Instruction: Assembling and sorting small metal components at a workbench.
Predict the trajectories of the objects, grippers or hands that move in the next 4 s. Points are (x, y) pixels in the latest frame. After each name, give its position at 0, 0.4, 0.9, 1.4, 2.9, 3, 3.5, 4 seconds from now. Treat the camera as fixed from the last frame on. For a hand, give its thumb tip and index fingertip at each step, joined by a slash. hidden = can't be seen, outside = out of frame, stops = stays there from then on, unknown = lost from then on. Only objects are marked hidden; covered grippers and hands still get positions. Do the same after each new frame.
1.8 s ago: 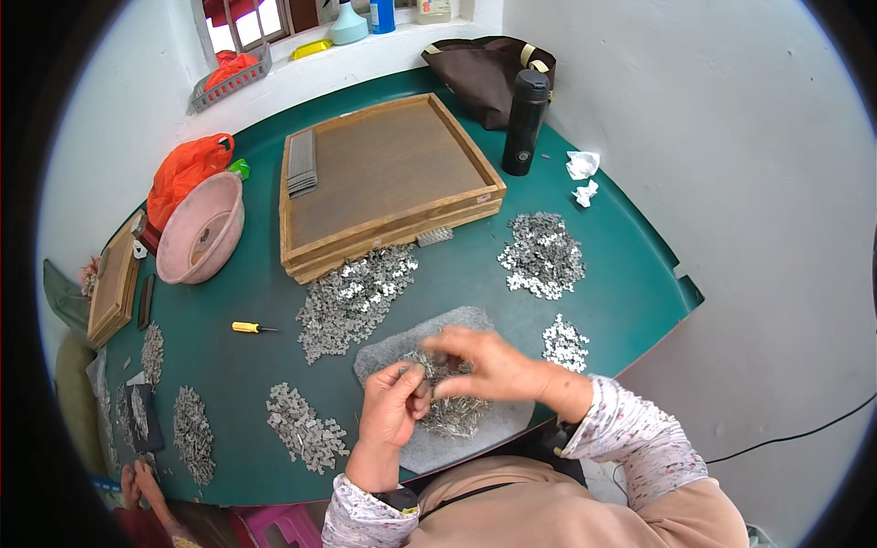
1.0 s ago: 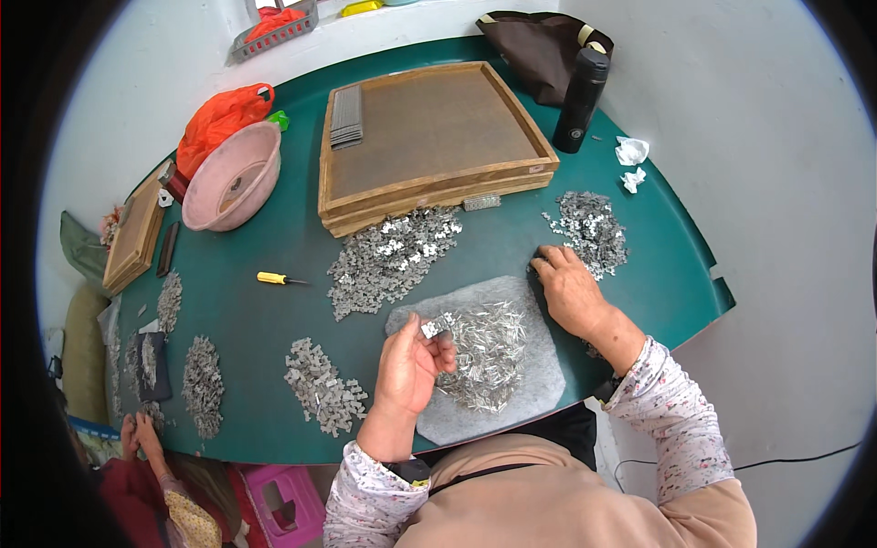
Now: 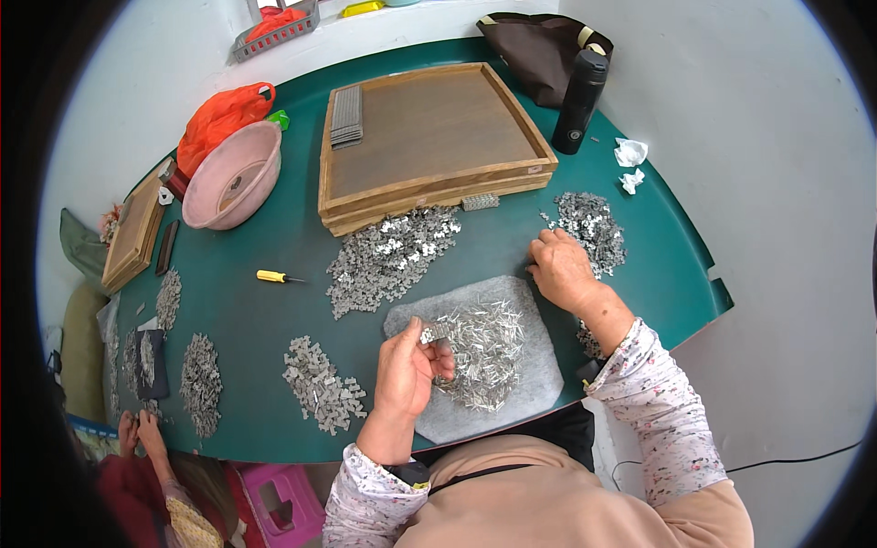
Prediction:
silver metal link band: (434, 333) (432, 337) (452, 342) (451, 346) (438, 337) (434, 338) (437, 338) (445, 339)
left hand: (420, 321)/(436, 332) (442, 334)/(447, 339) (457, 338)/(460, 343) (464, 345)/(466, 350) (447, 336)/(453, 331) (446, 336)/(452, 331) (451, 337)/(456, 331) (455, 339)/(459, 333)
right hand: (537, 265)/(537, 258) (525, 291)/(526, 282) (477, 359)/(468, 329) (494, 351)/(490, 335) (542, 283)/(539, 277) (541, 284)/(540, 279) (515, 299)/(510, 285) (476, 342)/(474, 332)

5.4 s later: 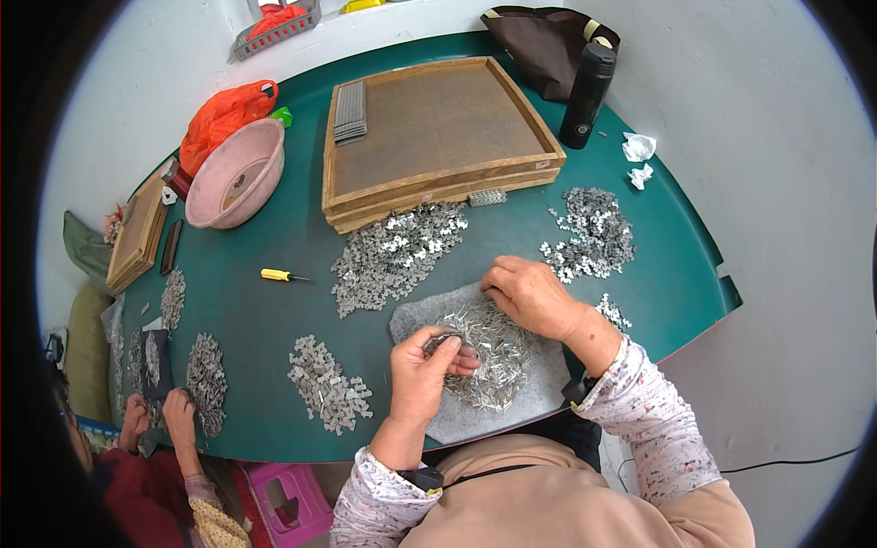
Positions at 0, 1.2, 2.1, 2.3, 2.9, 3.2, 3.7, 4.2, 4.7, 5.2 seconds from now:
silver metal link band: (440, 340) (471, 364) (460, 355) (458, 353) (460, 353) (460, 354) (466, 355) (462, 348) (466, 350) (456, 345)
left hand: (455, 338)/(460, 334) (478, 363)/(481, 355) (473, 352)/(481, 348) (472, 353)/(479, 349) (474, 348)/(484, 349) (476, 350)/(481, 352) (474, 353)/(477, 356) (473, 347)/(480, 351) (475, 350)/(483, 349) (469, 347)/(475, 347)
right hand: (497, 295)/(490, 287) (495, 359)/(493, 351) (482, 372)/(478, 339) (482, 370)/(480, 341) (490, 367)/(485, 338) (490, 366)/(484, 342) (492, 367)/(484, 345) (493, 353)/(486, 338) (492, 353)/(489, 338) (510, 312)/(506, 302)

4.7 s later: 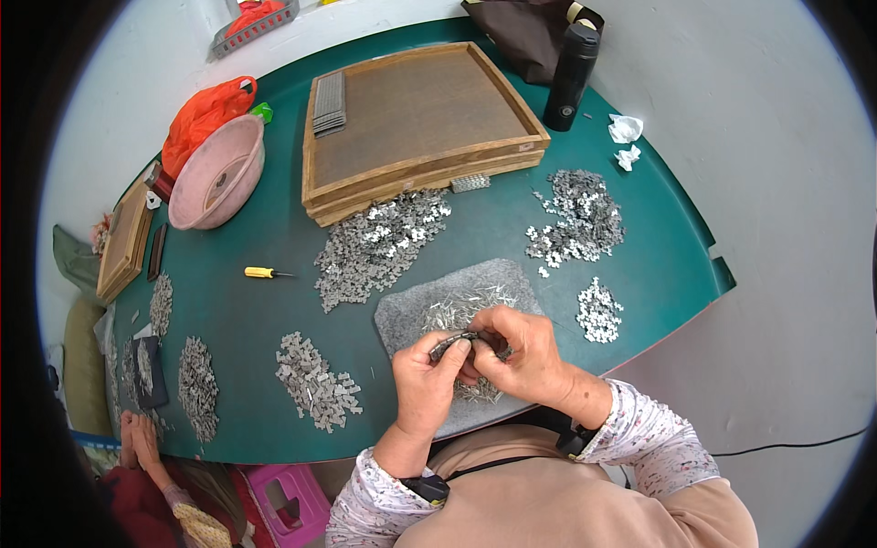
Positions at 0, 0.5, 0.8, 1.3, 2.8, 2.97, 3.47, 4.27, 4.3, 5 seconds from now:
silver metal link band: (454, 340) (443, 335) (433, 337) (436, 337) (451, 342) (457, 342) (453, 341) (457, 343) (459, 344) (433, 338)
left hand: (463, 340)/(471, 339) (457, 337)/(463, 337) (444, 337)/(451, 335) (448, 337)/(458, 335) (463, 344)/(472, 340) (461, 342)/(470, 339) (457, 346)/(461, 346) (460, 345)/(466, 352) (463, 345)/(468, 352) (455, 333)/(456, 338)
right hand: (481, 343)/(477, 327) (498, 299)/(493, 289) (489, 287)/(484, 283) (478, 305)/(472, 294) (469, 352)/(463, 331) (472, 358)/(460, 332) (471, 361)/(464, 329) (481, 362)/(475, 338) (482, 359)/(476, 337) (596, 307)/(594, 302)

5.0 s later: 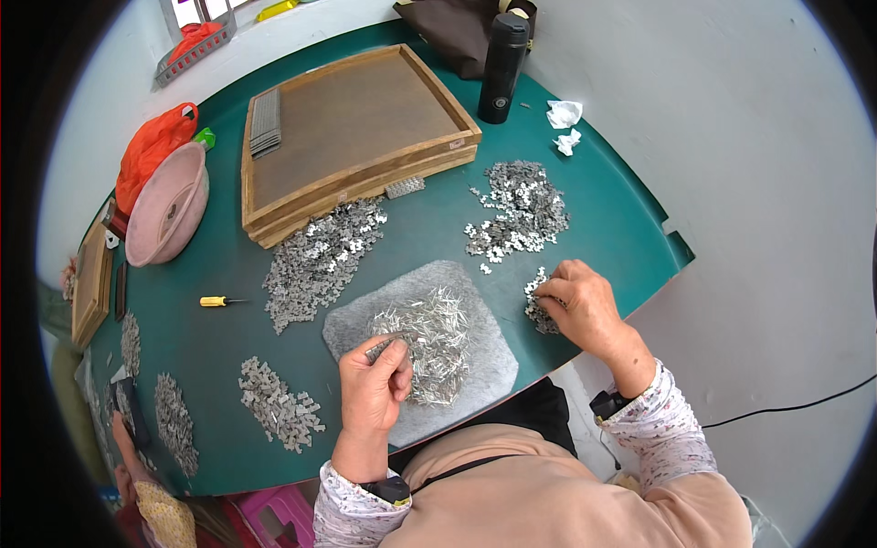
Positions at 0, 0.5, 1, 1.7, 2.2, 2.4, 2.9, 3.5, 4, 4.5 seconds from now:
silver metal link band: (381, 348) (401, 343) (400, 346) (386, 352) (379, 351) (382, 349) (388, 345) (392, 353) (394, 355) (396, 358)
right hand: (546, 298)/(543, 293) (529, 310)/(532, 304) (436, 334)/(428, 324) (453, 296)/(448, 289) (436, 291)/(432, 285) (435, 293)/(433, 286) (428, 331)/(415, 321) (423, 340)/(411, 328) (425, 343)/(414, 330) (432, 349)/(419, 340)

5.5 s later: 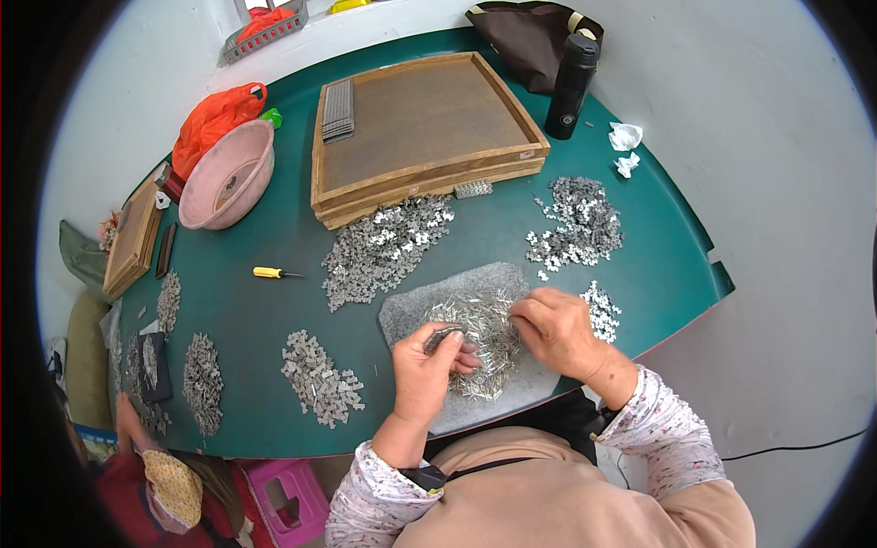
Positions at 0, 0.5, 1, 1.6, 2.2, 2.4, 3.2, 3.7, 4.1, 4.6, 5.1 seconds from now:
silver metal link band: (443, 334) (455, 340) (465, 347) (468, 338) (449, 343) (444, 341) (447, 340) (453, 342) (455, 344) (436, 339) (443, 325)
left hand: (461, 333)/(467, 331) (473, 338)/(479, 335) (483, 346)/(485, 341) (480, 342)/(485, 336) (466, 340)/(472, 336) (461, 339)/(466, 337) (465, 340)/(469, 336) (469, 342)/(474, 335) (468, 344)/(474, 338) (452, 333)/(457, 334) (452, 326)/(460, 326)
right hand: (520, 323)/(522, 317) (535, 319)/(534, 309) (533, 317)/(529, 304) (497, 341)/(492, 331) (520, 290)/(516, 287) (516, 292)/(511, 290) (506, 291)/(500, 284) (485, 329)/(484, 322) (481, 344)/(478, 332) (468, 351)/(462, 328) (471, 327)/(468, 313)

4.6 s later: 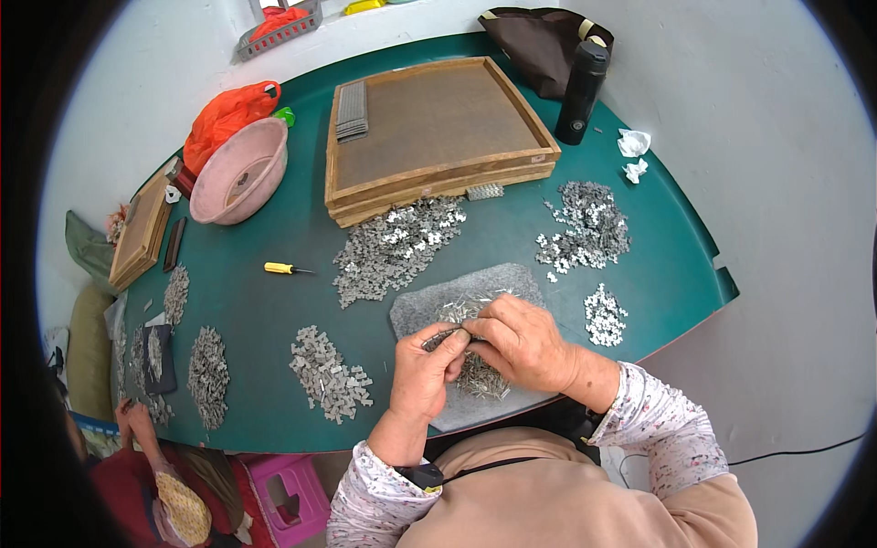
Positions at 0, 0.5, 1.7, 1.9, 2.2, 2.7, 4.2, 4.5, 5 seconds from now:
silver metal link band: (444, 336) (451, 322) (486, 195) stops
small metal link: hidden hidden hidden hidden hidden hidden (371, 337) (397, 333) (406, 321)
left hand: (460, 331)/(465, 332) (459, 324)/(468, 325) (476, 209)/(467, 208) (475, 219)/(468, 215) (415, 237)/(408, 230) (346, 359)/(345, 349) (371, 344)/(375, 335) (399, 339)/(403, 329) (408, 323)/(411, 315)
right hand: (476, 349)/(470, 325) (479, 326)/(476, 311) (510, 202)/(508, 196) (507, 211)/(504, 206) (504, 230)/(507, 223) (521, 306)/(529, 298) (458, 277)/(455, 259) (434, 272)/(429, 257) (454, 291)/(447, 287)

